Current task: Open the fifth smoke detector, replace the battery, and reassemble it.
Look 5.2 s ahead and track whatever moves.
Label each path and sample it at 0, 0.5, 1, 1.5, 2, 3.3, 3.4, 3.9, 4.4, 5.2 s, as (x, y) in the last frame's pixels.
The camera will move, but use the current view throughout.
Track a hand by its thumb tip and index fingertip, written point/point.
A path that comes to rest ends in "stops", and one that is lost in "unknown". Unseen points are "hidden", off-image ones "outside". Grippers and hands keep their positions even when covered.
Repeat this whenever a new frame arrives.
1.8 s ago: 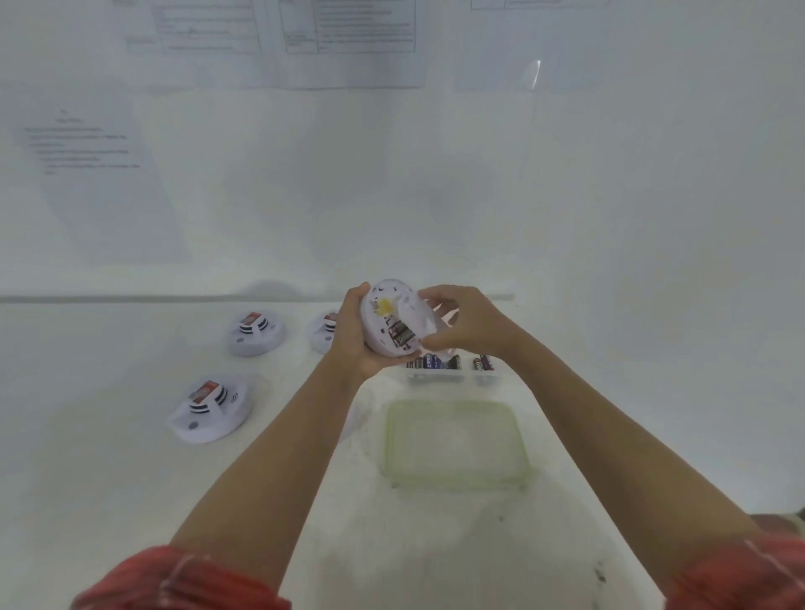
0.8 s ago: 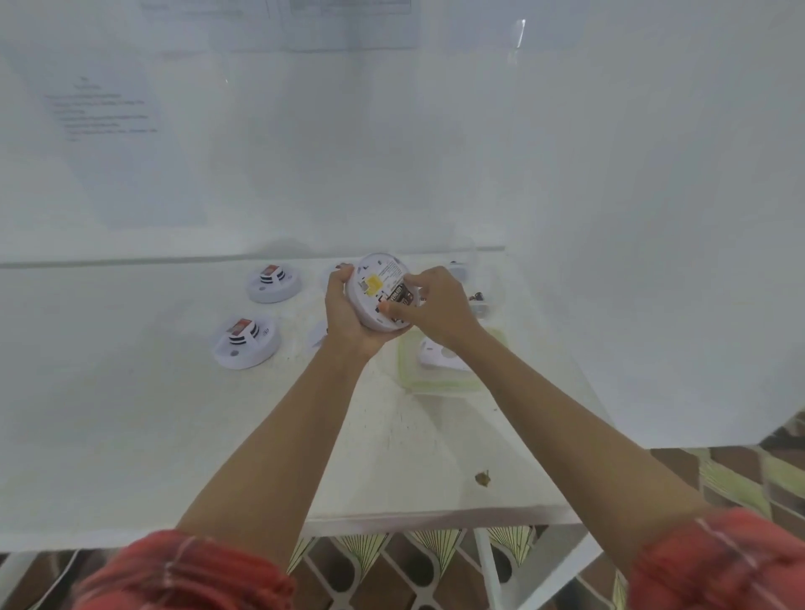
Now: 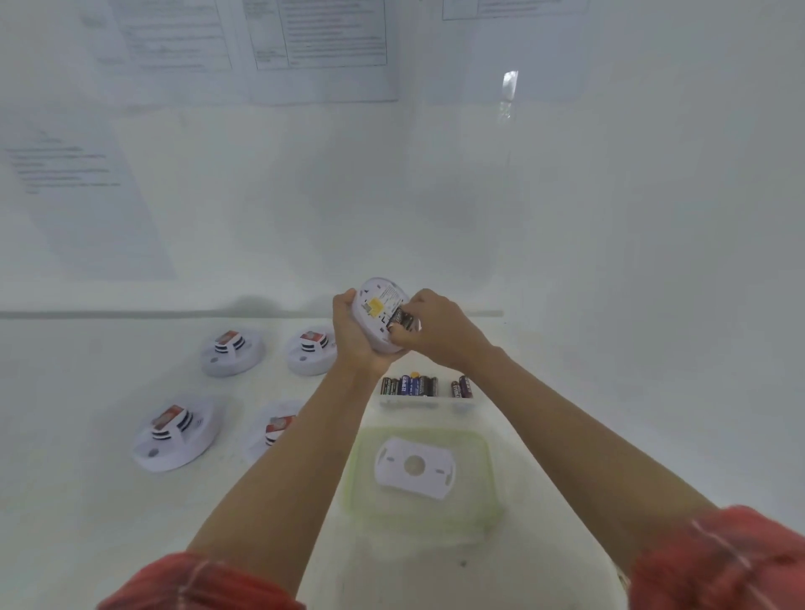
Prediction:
white round smoke detector: (382, 314) (378, 308) (370, 310) (369, 306) (370, 315) (362, 313) (364, 314) (369, 316) (368, 300) (360, 305)
black AA battery: (399, 318) (396, 313) (442, 384) stops
black AA battery: (379, 352) (383, 336) (386, 322) (391, 312) (391, 321) (439, 363) (445, 387) stops
blue and yellow AA battery: hidden hidden (437, 334) (437, 334) (437, 334) (437, 334) (437, 334) (437, 334) (443, 340) (397, 286)
left hand: (359, 291)/(396, 293) (357, 285)/(393, 286) (344, 291)/(376, 289) (344, 289)/(381, 282) (345, 297)/(376, 289) (333, 292)/(348, 280) (335, 292)/(346, 278) (339, 290)/(355, 287) (337, 277)/(348, 274) (332, 283)/(349, 277)
right hand: (391, 328)/(413, 332) (387, 333)/(396, 307) (451, 388)/(446, 373) (376, 320)/(389, 296) (376, 336)/(394, 323) (440, 373)/(443, 358) (444, 385)/(445, 373) (450, 343)/(450, 340) (436, 338)/(435, 321) (390, 297)/(399, 282)

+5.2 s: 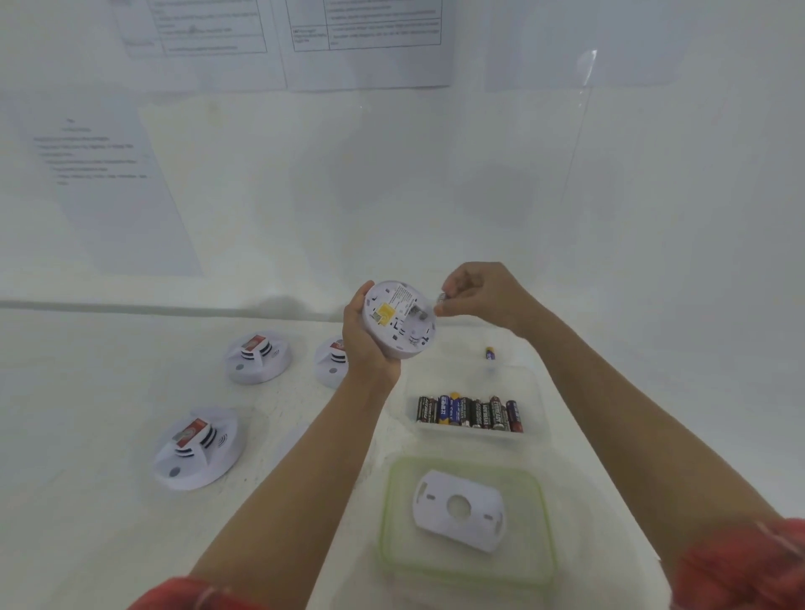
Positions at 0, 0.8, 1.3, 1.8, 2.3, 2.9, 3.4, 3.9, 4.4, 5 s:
white round smoke detector: (399, 318) (374, 358) (385, 352) (385, 326) (395, 319) (388, 333) (366, 363) (355, 387) (359, 440) (340, 440)
white mounting plate: (459, 509) (459, 509) (459, 509) (459, 509) (459, 509) (459, 509) (459, 509) (459, 509) (442, 505) (430, 457)
blue and yellow AA battery: (441, 299) (384, 367) (398, 361) (395, 330) (405, 321) (401, 336) (381, 369) (369, 394) (370, 447) (352, 449)
blue and yellow AA battery: (489, 353) (489, 353) (489, 353) (489, 353) (462, 346) (419, 333) (385, 384) (371, 414) (379, 462) (360, 468)
left hand: (369, 292)/(387, 286) (347, 327)/(372, 324) (354, 326)/(369, 321) (350, 306)/(365, 294) (362, 300)/(375, 291) (356, 311)/(374, 300) (340, 341)/(357, 338) (318, 362)/(343, 350) (316, 409)/(336, 395) (300, 406)/(331, 392)
right hand: (434, 313)/(446, 296) (378, 387)/(390, 368) (395, 377)/(403, 365) (500, 325)/(489, 320) (483, 340)/(476, 339) (404, 350)/(418, 327) (387, 384)/(389, 358) (394, 406)/(381, 382) (441, 538)/(444, 480) (406, 467)/(411, 432)

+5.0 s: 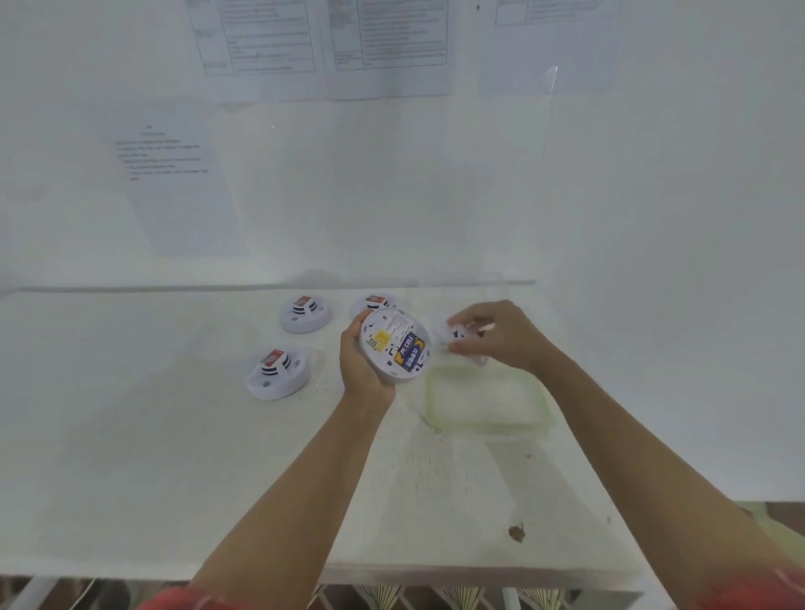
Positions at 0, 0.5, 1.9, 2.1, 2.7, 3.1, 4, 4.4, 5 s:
white round smoke detector: (395, 343) (401, 333) (398, 318) (401, 316) (407, 303) (297, 303) (197, 328) (202, 329) (205, 327)
white mounting plate: (463, 340) (408, 330) (406, 320) (410, 317) hidden hidden hidden hidden hidden
left hand: (366, 320)/(386, 311) (383, 303)/(388, 299) (376, 298)/(382, 288) (379, 296)/(385, 288) (389, 277)/(390, 259) (276, 307)/(287, 303) (189, 322)/(203, 313) stops
right hand: (448, 347)/(448, 327) (399, 347)/(398, 316) (395, 321)/(398, 300) (400, 321)/(401, 301) (408, 290)/(403, 278) (317, 287)/(309, 276) (180, 337)/(221, 311) (190, 338)/(224, 314) (191, 340)/(228, 312)

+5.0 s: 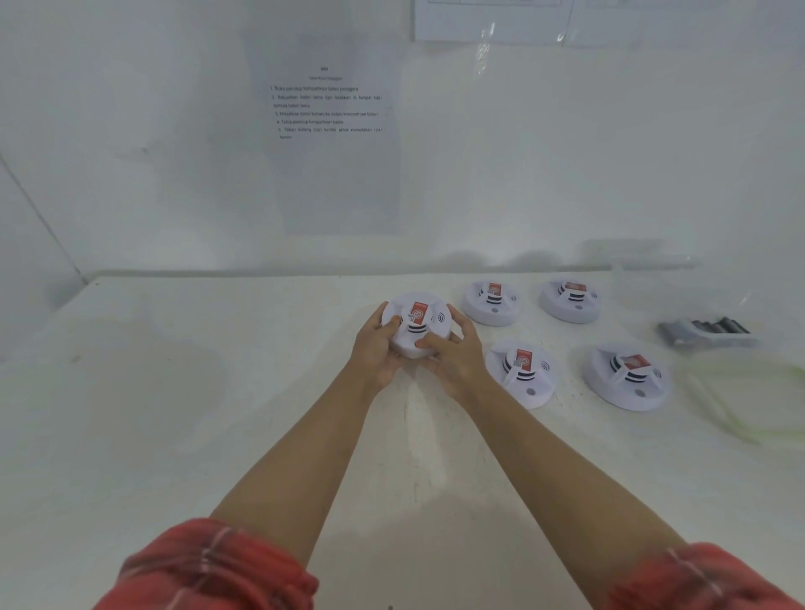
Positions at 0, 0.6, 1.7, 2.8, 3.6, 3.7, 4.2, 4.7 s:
right hand: (416, 340)/(437, 305) (423, 336)/(442, 307) (442, 324)/(437, 314) (442, 322)/(432, 316) (445, 318)/(430, 316) (444, 319)/(431, 316) stops

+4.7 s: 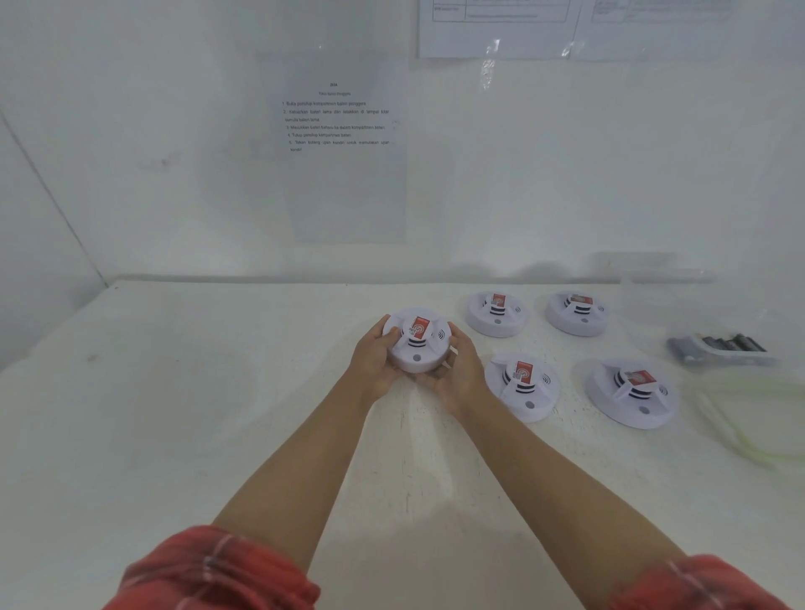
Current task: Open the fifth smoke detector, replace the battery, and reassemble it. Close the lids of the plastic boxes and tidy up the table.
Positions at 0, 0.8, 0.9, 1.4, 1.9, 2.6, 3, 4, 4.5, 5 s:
clear plastic lid with pale green rim: (758, 418) (758, 418) (758, 418) (758, 418) (758, 418) (758, 418) (758, 418) (792, 409) (801, 255) (698, 254)
left hand: (400, 332)/(412, 318) (397, 343)/(400, 347) (397, 340)/(402, 334) (395, 332)/(393, 318) (476, 306)/(474, 302) (679, 339)/(660, 330) (717, 360)/(693, 345) (716, 387)/(734, 393) (721, 263)/(751, 254) (646, 260)/(626, 253)
right hand: (445, 335)/(432, 326) (459, 349)/(459, 334) (458, 350)/(458, 336) (449, 343)/(451, 330) (531, 323)/(523, 319) (786, 332)/(757, 318) outside outside outside (759, 252)/(771, 246)

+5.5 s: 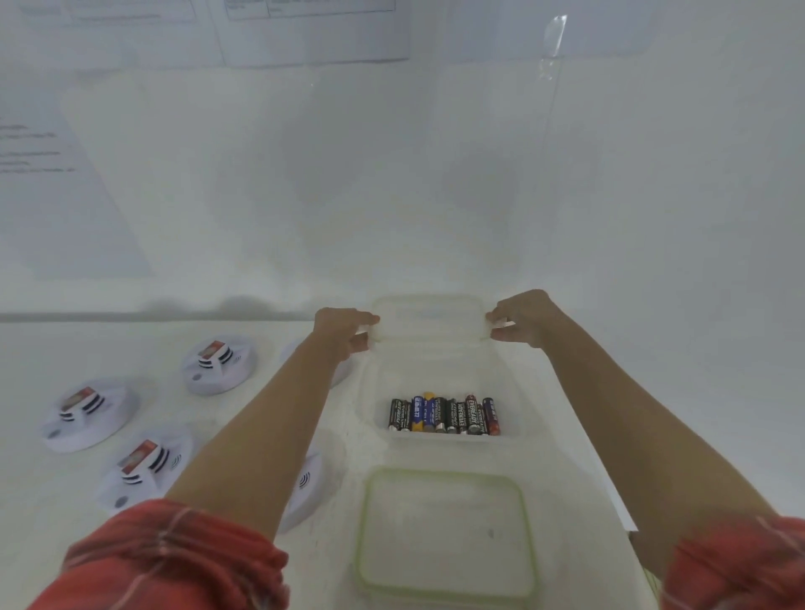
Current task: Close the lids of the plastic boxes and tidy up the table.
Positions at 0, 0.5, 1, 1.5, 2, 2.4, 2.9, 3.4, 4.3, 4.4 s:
left hand: (381, 324)/(368, 319) (384, 315)/(372, 308) (383, 313)/(375, 321) (380, 314)/(378, 320) (395, 318)/(374, 322) (420, 349)/(403, 289) (418, 349)/(408, 297) (417, 347)/(408, 298) (340, 371)/(353, 354) (339, 407)/(352, 386)
right hand: (486, 323)/(495, 313) (493, 322)/(496, 306) (496, 320)/(500, 311) (498, 320)/(494, 302) (478, 316)/(483, 325) (475, 309)/(477, 276) (418, 301)/(433, 287) (418, 301)/(434, 290) (546, 367)/(542, 351) (554, 406)/(554, 389)

